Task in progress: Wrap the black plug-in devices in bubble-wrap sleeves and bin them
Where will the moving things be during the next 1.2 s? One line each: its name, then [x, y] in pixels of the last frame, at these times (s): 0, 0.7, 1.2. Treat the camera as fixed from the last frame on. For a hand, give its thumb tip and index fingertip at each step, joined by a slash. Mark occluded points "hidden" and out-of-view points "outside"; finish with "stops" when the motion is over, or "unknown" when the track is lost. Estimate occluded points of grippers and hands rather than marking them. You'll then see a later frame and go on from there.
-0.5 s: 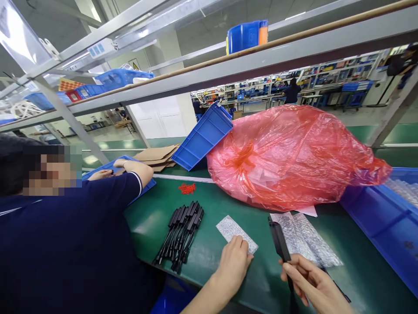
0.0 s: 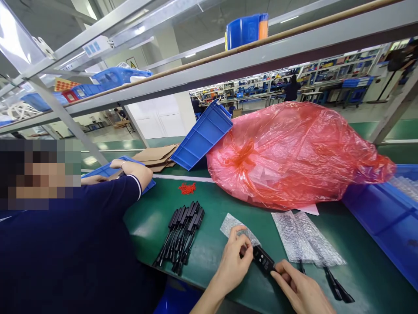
black plug-in device: [263, 259] [281, 235] hidden
bubble-wrap sleeve: [238, 231] [280, 232] hidden
bundle of bubble-wrapped devices: [306, 239] [298, 236] [287, 234]
left hand: [250, 249]/[253, 253] [269, 216]/[267, 219] [271, 222]/[274, 224]
right hand: [271, 271]/[276, 275] [324, 235]/[322, 231] [282, 229]/[288, 216]

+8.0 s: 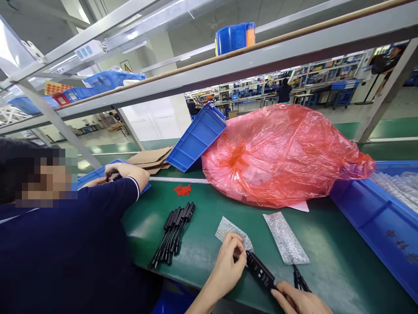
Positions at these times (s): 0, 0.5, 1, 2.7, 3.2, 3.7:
bubble-wrap sleeve: [233, 233] [270, 229] [276, 229] stops
black plug-in device: hidden hidden [197, 215] hidden hidden [259, 264]
bubble-wrap sleeve: hidden hidden hidden [240, 207] [235, 237] [243, 235]
left hand: [241, 252]/[242, 254] [227, 247]/[231, 247] [192, 228]/[195, 229] [253, 222]/[251, 227] [241, 254]/[242, 258] [254, 260]/[254, 263]

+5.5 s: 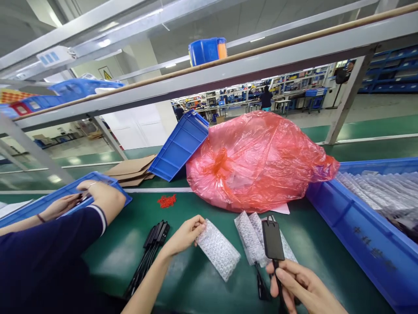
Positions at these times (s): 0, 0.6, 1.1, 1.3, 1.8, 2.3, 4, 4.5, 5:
black plug-in device: [272, 239] [233, 266] [232, 275] [242, 275] [241, 248] hidden hidden hidden hidden
bubble-wrap sleeve: [217, 249] [208, 253] [205, 252] [226, 250] [240, 244] hidden hidden hidden hidden
bundle of bubble-wrapped devices: hidden hidden hidden hidden [260, 244] [251, 239] hidden hidden hidden
bunch of black plug-in devices: [150, 250] [150, 250] [150, 250] [150, 250] [150, 250] [150, 250] [153, 246] [182, 250] [176, 256]
left hand: [205, 224]/[205, 229] [225, 278]/[224, 267] [216, 264]/[216, 266] [233, 280]/[235, 280] [229, 229]/[225, 233] [234, 225]/[235, 230] [168, 230]/[160, 226] [193, 236]/[188, 226] [212, 237]/[211, 239]
right hand: [273, 266]/[266, 279] [241, 288]/[247, 297] [242, 295]/[247, 302] [242, 273]/[243, 266] [284, 236]/[284, 242] [243, 228]/[253, 215] unknown

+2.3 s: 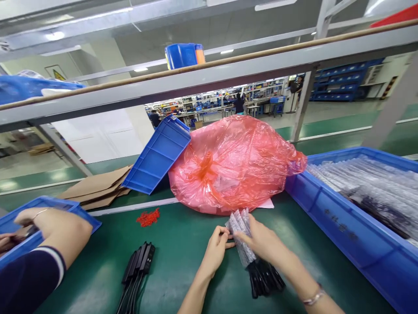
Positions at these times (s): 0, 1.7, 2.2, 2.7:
bunch of black plug-in devices: [137, 272] [137, 277] [174, 271] [167, 280]
left hand: [228, 230]/[228, 234] [155, 252]/[144, 249] [184, 252]/[178, 241] [206, 247]/[206, 250]

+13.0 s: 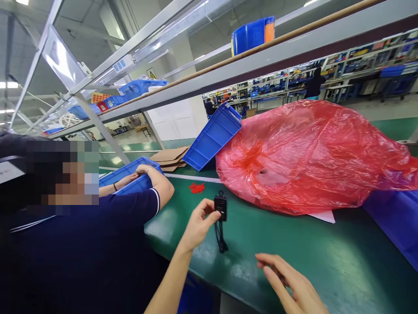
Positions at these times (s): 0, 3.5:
black plug-in device: [221, 208] [347, 292]
left hand: [221, 212]/[216, 212] [351, 313]/[351, 310]
right hand: [262, 262]/[253, 253] [352, 305]/[345, 286]

